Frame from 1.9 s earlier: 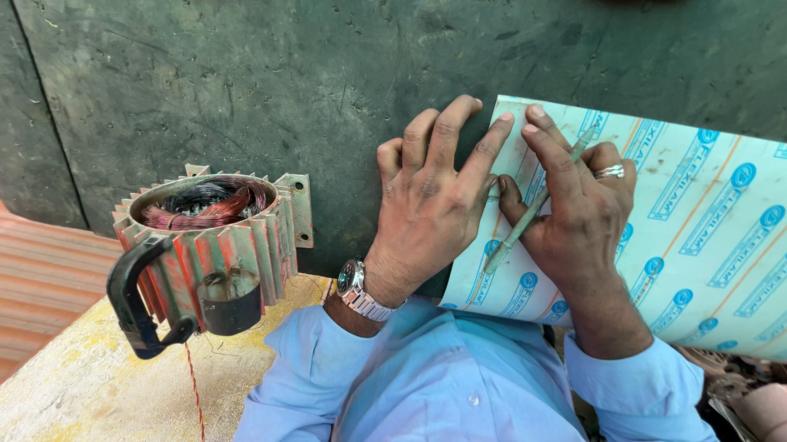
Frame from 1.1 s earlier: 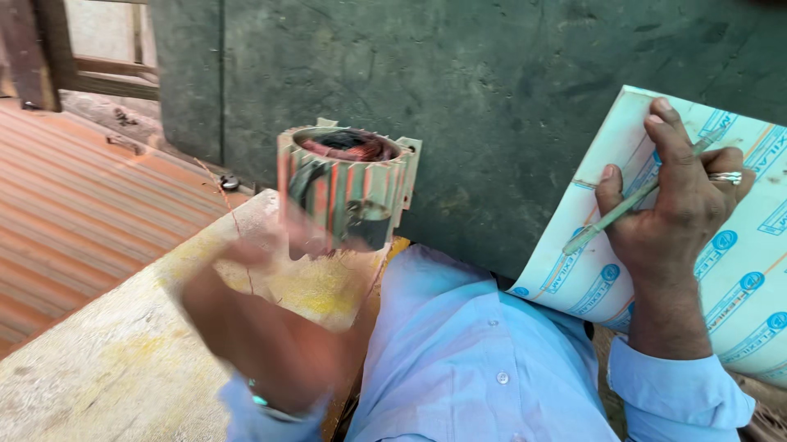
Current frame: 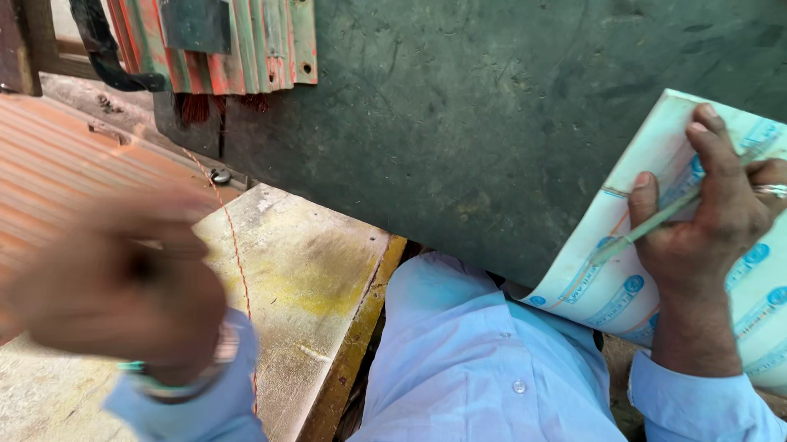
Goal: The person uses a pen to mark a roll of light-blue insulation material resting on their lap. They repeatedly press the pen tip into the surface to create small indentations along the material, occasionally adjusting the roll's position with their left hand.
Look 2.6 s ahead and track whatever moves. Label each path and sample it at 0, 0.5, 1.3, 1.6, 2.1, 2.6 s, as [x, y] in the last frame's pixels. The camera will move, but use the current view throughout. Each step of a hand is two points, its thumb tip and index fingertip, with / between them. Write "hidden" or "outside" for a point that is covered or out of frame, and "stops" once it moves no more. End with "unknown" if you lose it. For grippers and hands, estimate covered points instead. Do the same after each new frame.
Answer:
light-blue printed insulation sheet: [701, 246] [780, 266] outside outside [780, 278] outside
pale green pen: [670, 211] [670, 226] [670, 222] [667, 220] [676, 223] [679, 227]
small translucent template strip: [646, 145] [661, 157] [662, 166] [659, 162] [659, 168] [664, 169]
left hand: [195, 186]/[173, 153] [625, 187]/[644, 151] [640, 177]/[701, 117] [641, 168]/[698, 123] [632, 186]/[690, 130] [628, 186]/[644, 157]
right hand: [658, 191]/[695, 150] [654, 185]/[695, 156] [646, 192]/[680, 170] [643, 192]/[676, 179] [631, 204]/[683, 168] [635, 202]/[682, 192]

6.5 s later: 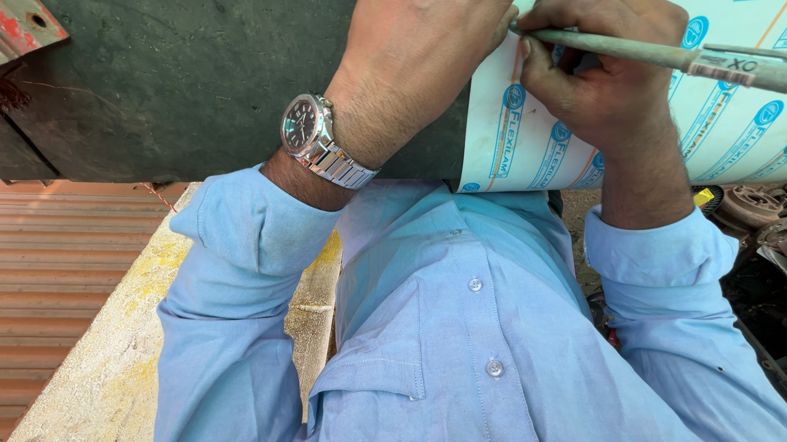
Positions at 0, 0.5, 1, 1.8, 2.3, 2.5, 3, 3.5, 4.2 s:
light-blue printed insulation sheet: [646, 92] [648, 92] [642, 86] [706, 50] [714, 34] [710, 33] [684, 57] [704, 77] [655, 83]
pale green pen: [652, 54] [655, 54] [771, 61] [646, 68] [577, 11] [573, 13] [568, 30] [573, 29] [698, 86]
small translucent template strip: hidden hidden [522, 1] outside outside outside outside outside outside
right hand: [529, 36]/[534, 32] [533, 36]/[536, 28] [685, 31]/[689, 15] outside outside outside outside [543, 0]/outside [684, 27]/[718, 0]

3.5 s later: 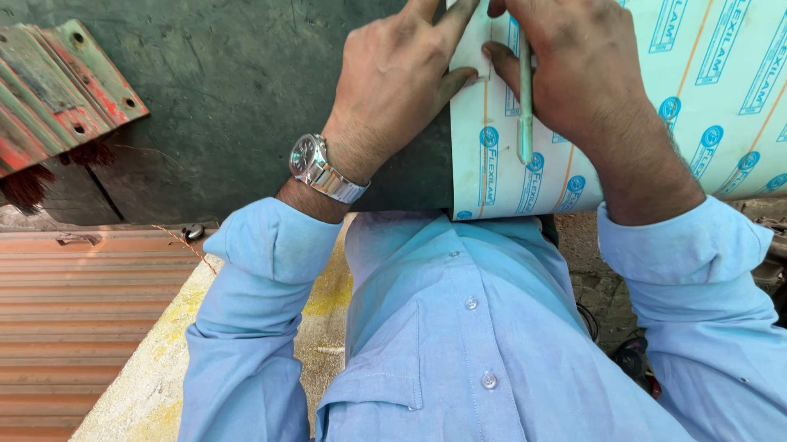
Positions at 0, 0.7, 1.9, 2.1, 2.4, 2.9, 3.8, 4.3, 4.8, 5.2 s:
light-blue printed insulation sheet: [639, 101] [607, 108] [691, 63] [689, 58] [682, 58] [676, 61] [613, 80] [671, 72] [659, 76] [661, 77]
pale green pen: [526, 74] [650, 107] [674, 97] [649, 93] [648, 90] [649, 88] [665, 99] [650, 99] [631, 94] [631, 97]
small translucent template strip: [475, 43] [465, 50] outside outside outside outside [628, 3] [626, 7] [607, 7] [610, 5]
left hand: [470, 80]/outside [463, 80]/[459, 11] [615, 61]/outside [623, 51]/outside [616, 57]/outside [618, 56]/outside [633, 53]/outside [603, 67]/outside [592, 64]/outside [595, 65]/outside
right hand: [500, 54]/[508, 22] [630, 61]/[651, 38] [635, 65]/[653, 45] [633, 67]/[633, 38] [633, 67]/[629, 43] [635, 67]/[630, 45] [621, 74]/[629, 33] [633, 80]/[634, 54] [619, 77]/[614, 54] [623, 76]/[616, 51]

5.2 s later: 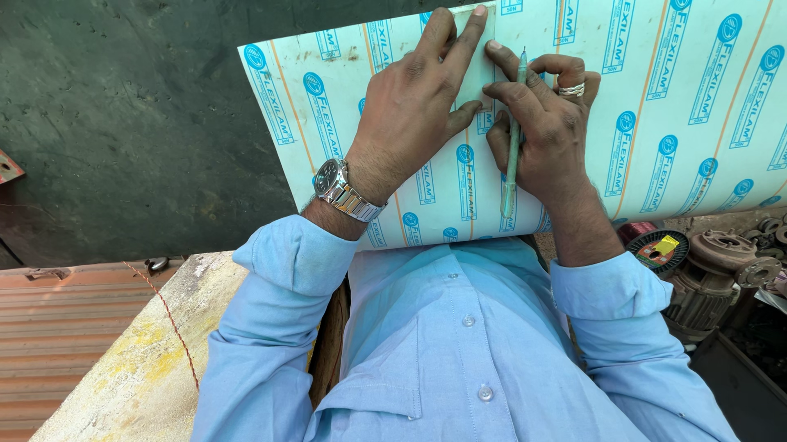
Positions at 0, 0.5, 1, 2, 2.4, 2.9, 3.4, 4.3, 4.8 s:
light-blue printed insulation sheet: [532, 120] [536, 118] [539, 115] [533, 115] [532, 116] [534, 117] [532, 116] [529, 117] [516, 123]
pale green pen: [514, 138] [515, 130] [503, 107] [492, 114] [493, 112] [494, 113] [493, 115] [491, 116] [525, 112]
right hand: [507, 119]/[493, 98] [505, 114]/[494, 89] [501, 91]/[499, 60] [493, 90]/[492, 67] [499, 90]/[493, 63] [490, 88]/[492, 68] [491, 95]/[490, 69] [494, 91]/[490, 67] [495, 94]/[496, 43]

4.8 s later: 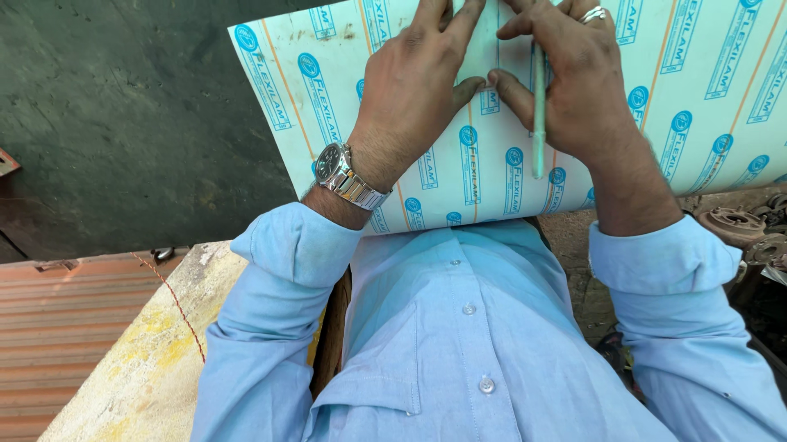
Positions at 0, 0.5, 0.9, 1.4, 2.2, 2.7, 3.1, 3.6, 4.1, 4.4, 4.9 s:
pale green pen: [539, 92] [541, 98] [569, 93] [569, 90] [562, 91] [561, 92] [564, 93] [534, 99] [535, 99] [532, 103] [570, 98]
left hand: [479, 85]/outside [482, 79]/[465, 32] [482, 82]/[463, 31] [481, 80]/[462, 28] [482, 77]/[465, 18] [483, 77]/[467, 18] [483, 77]/[465, 23] [482, 74]/[462, 24] [481, 75]/[457, 35] [481, 71]/[455, 36] [484, 66]/[465, 37]
right hand: [505, 74]/[505, 17] [508, 77]/[526, 47] [548, 36]/[544, 50] [533, 48]/[543, 47] [524, 57]/[545, 42] [522, 58]/[545, 43] [526, 55]/[539, 43] [501, 72]/[528, 43] [497, 70]/[523, 43] [503, 74]/[518, 45] [528, 53]/[534, 48]

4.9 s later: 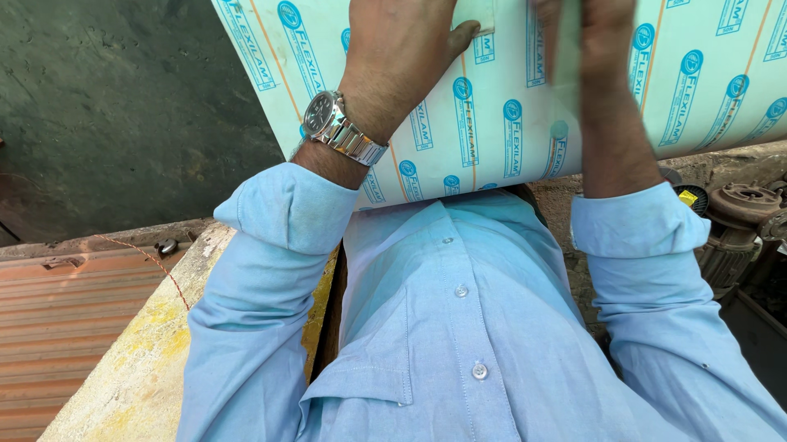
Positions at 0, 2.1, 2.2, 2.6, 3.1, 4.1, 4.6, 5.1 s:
pale green pen: [567, 55] [555, 72] [556, 72] [569, 70] [545, 70] [543, 71] [549, 71] [539, 74]
right hand: [522, 8]/[528, 3] [497, 25]/[511, 22] [503, 23]/[513, 23] [508, 17]/[524, 24] [494, 26]/[509, 4] [493, 25]/[510, 8] [499, 22]/[516, 7] [491, 24]/[512, 9]

